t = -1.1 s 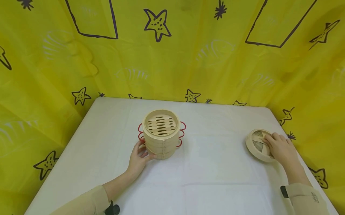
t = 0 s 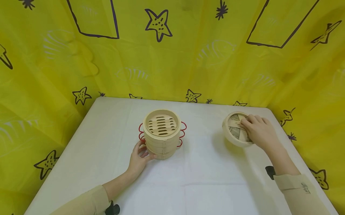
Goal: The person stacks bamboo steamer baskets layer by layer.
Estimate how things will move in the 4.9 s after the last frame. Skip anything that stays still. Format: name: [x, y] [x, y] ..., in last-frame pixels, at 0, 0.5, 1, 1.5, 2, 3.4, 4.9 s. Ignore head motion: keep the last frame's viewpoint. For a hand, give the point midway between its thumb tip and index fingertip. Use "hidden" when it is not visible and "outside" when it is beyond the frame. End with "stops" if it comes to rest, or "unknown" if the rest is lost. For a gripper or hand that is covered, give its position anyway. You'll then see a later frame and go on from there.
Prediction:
round woven bamboo steamer lid: [240, 128] [230, 122] [219, 116] [208, 114] [194, 112] [162, 118] [161, 119]
right hand: [246, 126] [236, 118] [225, 112] [213, 110] [198, 108] [165, 113] [161, 114]

